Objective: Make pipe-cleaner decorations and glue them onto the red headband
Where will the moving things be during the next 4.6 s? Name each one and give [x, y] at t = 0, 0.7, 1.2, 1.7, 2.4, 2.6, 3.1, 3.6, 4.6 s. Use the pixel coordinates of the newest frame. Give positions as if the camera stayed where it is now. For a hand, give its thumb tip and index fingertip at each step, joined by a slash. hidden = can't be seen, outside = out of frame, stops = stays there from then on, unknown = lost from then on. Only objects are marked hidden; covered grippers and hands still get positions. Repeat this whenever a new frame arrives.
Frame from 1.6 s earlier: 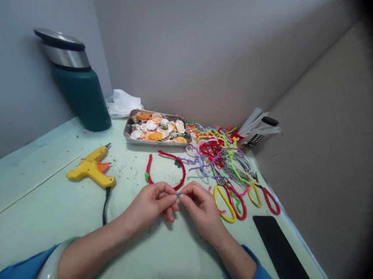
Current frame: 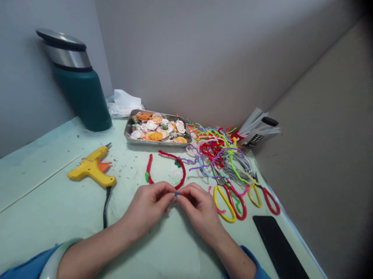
right hand: [180, 196]/[177, 198] [183, 196]/[180, 202] [184, 195]/[181, 200] [182, 192]/[181, 195] [183, 197]/[178, 198] [182, 199]/[180, 201] [183, 198]/[182, 204] [181, 196]/[179, 199] [181, 197]/[181, 201]

